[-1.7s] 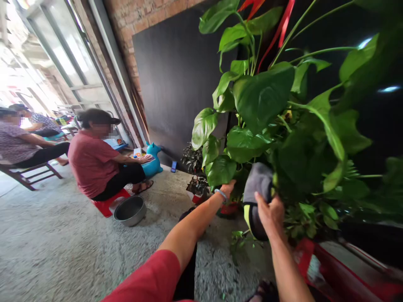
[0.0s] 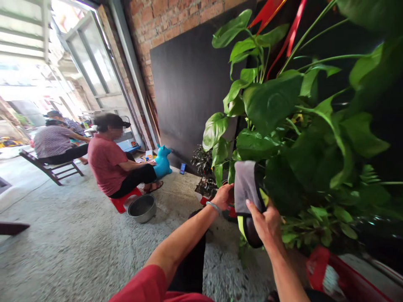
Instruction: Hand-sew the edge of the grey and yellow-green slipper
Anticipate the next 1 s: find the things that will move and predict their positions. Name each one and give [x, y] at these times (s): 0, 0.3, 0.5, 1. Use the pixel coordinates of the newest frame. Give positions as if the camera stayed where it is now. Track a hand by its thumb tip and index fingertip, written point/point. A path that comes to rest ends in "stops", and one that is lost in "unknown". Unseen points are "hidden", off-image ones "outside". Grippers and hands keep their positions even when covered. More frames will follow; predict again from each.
grey and yellow-green slipper-like cloth: [249, 200] [256, 228] [283, 189] [250, 194]
left hand: [237, 185]/[236, 189] [209, 173]/[211, 175] [208, 159]/[209, 160] [230, 166]/[226, 165]
right hand: [249, 199]/[255, 195] [259, 218]/[261, 213] [285, 186]/[289, 177] [246, 182]/[250, 178]

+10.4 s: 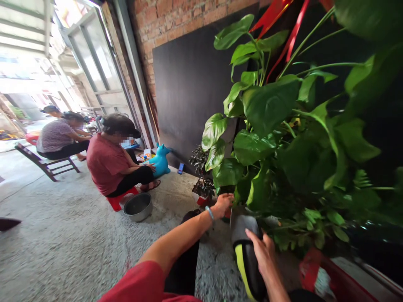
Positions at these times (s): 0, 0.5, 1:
grey and yellow-green slipper-like cloth: [246, 247] [254, 243] [258, 256]
left hand: [237, 196]/[235, 197] [248, 232]/[247, 212] [258, 258]/[260, 234]
right hand: [250, 226]/[252, 228] [262, 251]/[262, 250] [274, 255]/[267, 243]

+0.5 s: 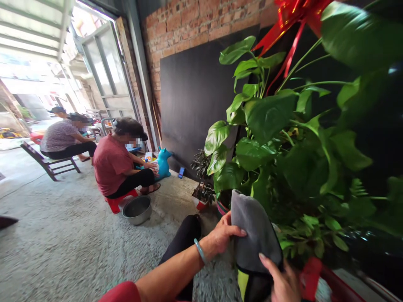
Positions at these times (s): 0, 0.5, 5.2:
grey and yellow-green slipper-like cloth: [254, 245] [257, 258] [292, 158]
left hand: [248, 234]/[247, 215] [257, 258]/[260, 236] [240, 174]/[239, 177]
right hand: [261, 253]/[261, 253] [272, 258]/[266, 247] [285, 161]/[298, 153]

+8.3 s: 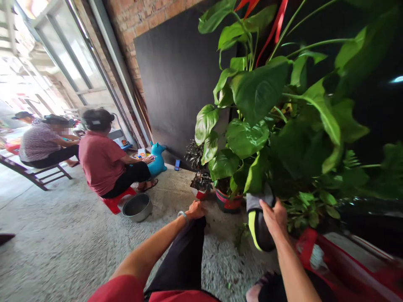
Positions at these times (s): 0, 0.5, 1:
grey and yellow-green slipper-like cloth: [261, 218] [292, 259] [312, 157]
right hand: [259, 200]/[260, 201] [306, 261]/[309, 258] [323, 156]/[336, 156]

